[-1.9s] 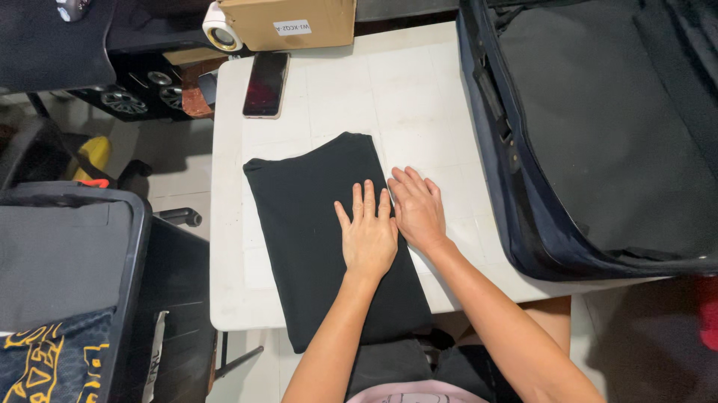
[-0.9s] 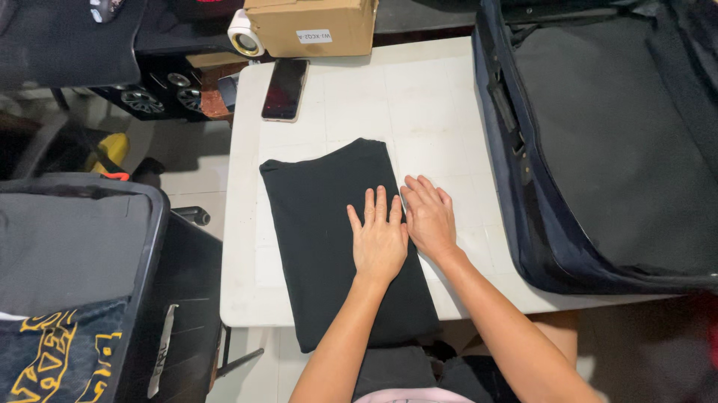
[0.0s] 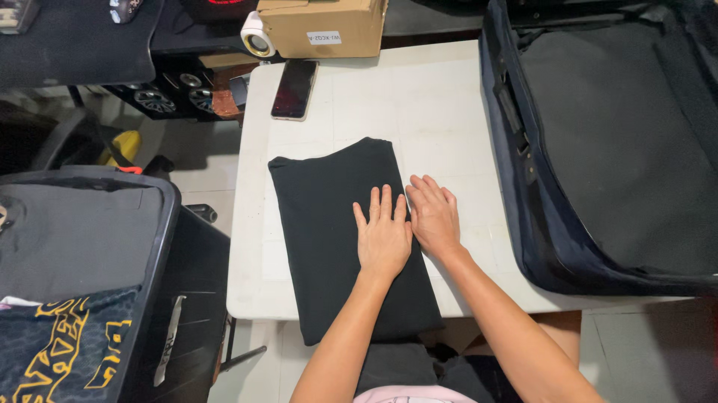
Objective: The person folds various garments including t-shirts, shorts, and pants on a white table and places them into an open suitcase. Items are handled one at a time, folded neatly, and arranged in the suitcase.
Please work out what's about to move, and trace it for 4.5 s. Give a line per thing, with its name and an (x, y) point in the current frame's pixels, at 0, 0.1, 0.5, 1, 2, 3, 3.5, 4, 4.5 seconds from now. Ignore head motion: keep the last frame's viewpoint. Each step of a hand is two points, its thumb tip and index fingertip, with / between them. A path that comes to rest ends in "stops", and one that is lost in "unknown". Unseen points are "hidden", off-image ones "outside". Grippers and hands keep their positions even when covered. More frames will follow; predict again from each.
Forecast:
black t-shirt: (343, 237) (343, 237) (343, 237) (343, 237) (343, 237) (343, 237) (343, 237) (348, 248) (368, 206)
left hand: (409, 224)/(400, 195) (408, 223)/(399, 195) (407, 224)/(397, 195) (408, 216)/(398, 194) (403, 216)/(400, 192) (410, 216)/(404, 195) (409, 218)/(405, 197) (327, 279)/(292, 257) (341, 218)/(315, 191)
right hand: (416, 204)/(408, 188) (415, 204)/(408, 188) (414, 207)/(407, 190) (418, 208)/(409, 191) (411, 201)/(408, 188) (414, 210)/(410, 190) (416, 212)/(410, 194) (401, 255)/(409, 227) (414, 224)/(427, 196)

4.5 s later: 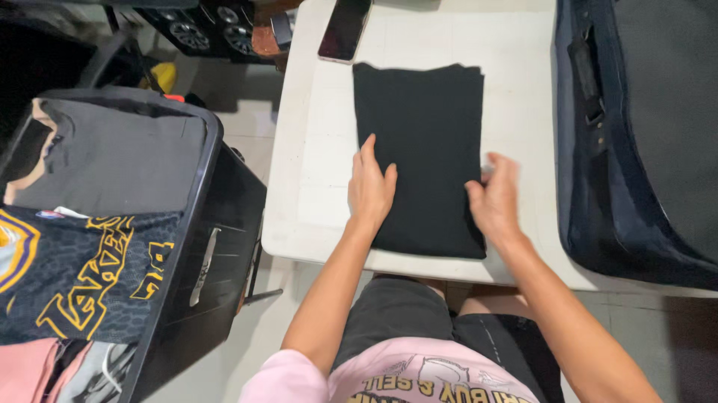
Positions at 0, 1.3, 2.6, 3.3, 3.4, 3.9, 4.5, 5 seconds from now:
black t-shirt: (421, 159) (425, 198) (427, 182) (440, 201) (440, 203) (437, 203) (505, 181) outside
left hand: (392, 167)/(369, 135) (381, 236)/(370, 211) (400, 191)/(372, 162) (411, 201)/(421, 189) (412, 201)/(421, 190) (404, 203)/(415, 196) (473, 178)/(480, 159) (591, 114)/(577, 94)
right hand: (468, 183)/(488, 155) (479, 210)/(472, 199) (448, 209)/(449, 179) (609, 150)/(681, 93) (589, 174)/(656, 123) (675, 203)/outside outside outside

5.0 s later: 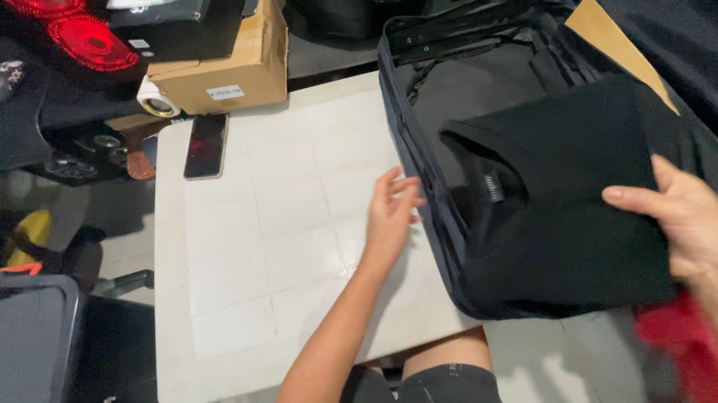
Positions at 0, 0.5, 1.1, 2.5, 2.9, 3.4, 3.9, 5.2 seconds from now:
black t-shirt: (561, 201) (550, 43) (518, 52) hidden hidden hidden hidden hidden
dark plastic clothes bin: (62, 345) hidden hidden outside outside outside outside outside
left hand: (411, 187)/(400, 168) (374, 215)/(370, 200) (373, 206)/(370, 197) (106, 384)/(73, 382) (198, 382)/(197, 376) outside/(197, 401) outside (242, 393)/(247, 380)
right hand: (604, 194)/(596, 164) (585, 26)/(594, 1) (476, 92)/(469, 68) (224, 351)/(213, 341) (207, 365)/(198, 356) (176, 350)/(164, 329) (173, 349)/(158, 328) (176, 329)/(149, 314)

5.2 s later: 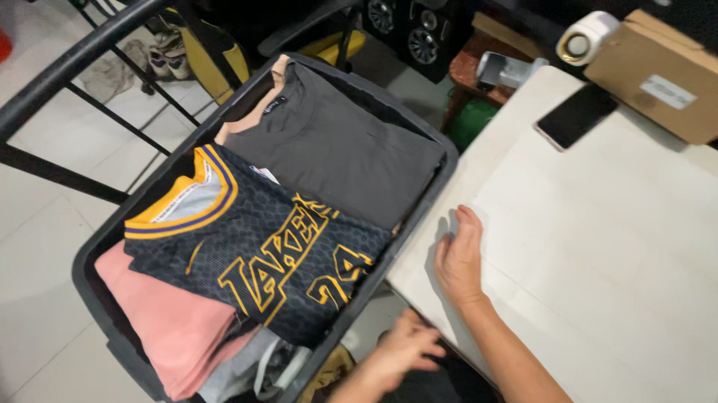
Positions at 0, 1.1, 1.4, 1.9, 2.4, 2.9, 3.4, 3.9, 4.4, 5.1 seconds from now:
dark gray t-shirt: (342, 146) (341, 145) (452, 107) outside (578, 310) (686, 377) (645, 377) outside outside outside
left hand: (432, 327)/(430, 316) (386, 201)/(379, 180) (430, 124)/(426, 107) (531, 207)/(557, 190) (485, 245)/(485, 233) outside/(636, 391) (557, 335)/(533, 295) outside outside outside
right hand: (449, 236)/(457, 209) (547, 340)/(544, 320) (586, 357)/(579, 342) outside (646, 344)/(651, 320) (691, 372)/(646, 342) (635, 387)/(678, 374) outside outside outside

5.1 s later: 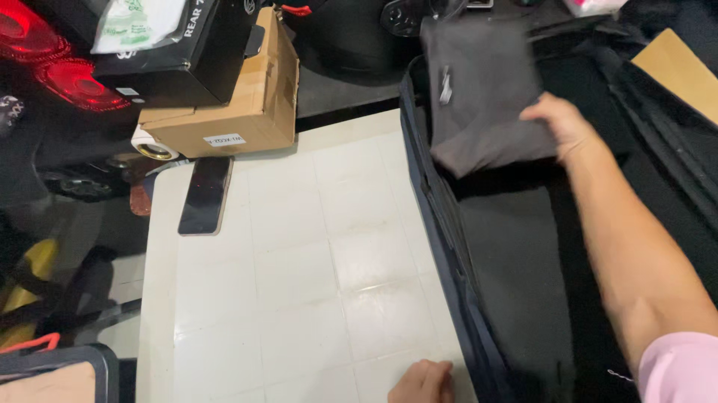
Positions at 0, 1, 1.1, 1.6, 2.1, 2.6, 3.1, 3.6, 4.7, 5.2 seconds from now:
dark gray t-shirt: (488, 95) (458, 135) (452, 141) hidden hidden hidden hidden hidden hidden (461, 149)
peach t-shirt: (47, 386) (47, 386) (47, 386) (47, 386) (47, 386) outside outside outside (306, 315) (329, 397)
left hand: (440, 377)/(445, 366) (442, 372)/(444, 365) (437, 376)/(441, 367) (336, 387)/(340, 364) outside (108, 394)/(81, 401) outside/(60, 402) outside outside outside
right hand: (525, 112)/(516, 100) (488, 134)/(500, 107) (467, 135)/(475, 111) (263, 268)/(256, 247) (274, 344)/(270, 320) (276, 351)/(271, 329) (274, 362)/(270, 340) (276, 358)/(271, 338) outside/(247, 387) outside

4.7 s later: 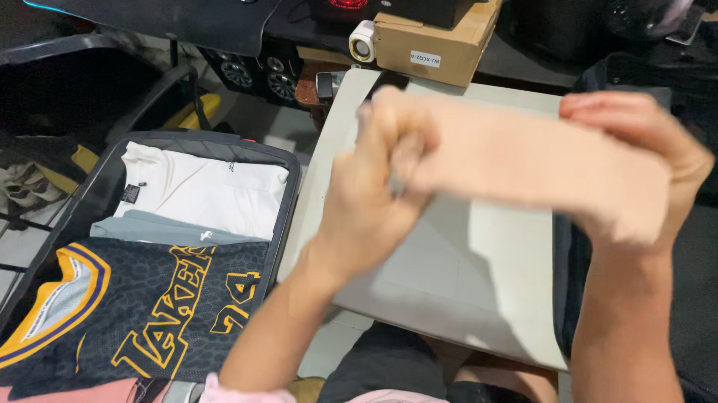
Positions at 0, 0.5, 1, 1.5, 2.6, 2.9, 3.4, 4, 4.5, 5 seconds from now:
peach t-shirt: (527, 162) (428, 281) (439, 239) (433, 246) (441, 242) (457, 254) (598, 246) outside outside outside
left hand: (420, 183)/(408, 153) (362, 351)/(367, 333) (388, 249)/(387, 235) (396, 247)/(384, 234) (379, 254)/(375, 240) (415, 269)/(423, 249) (519, 279)/(507, 226) (554, 297)/(548, 277) (543, 296)/(550, 288) (502, 304)/(522, 297)
right hand: (559, 186)/(579, 133) (470, 340)/(460, 325) (499, 235)/(489, 233) (484, 253)/(496, 237) (464, 254)/(460, 243) (514, 253)/(493, 239) (676, 256)/(670, 226) outside outside outside

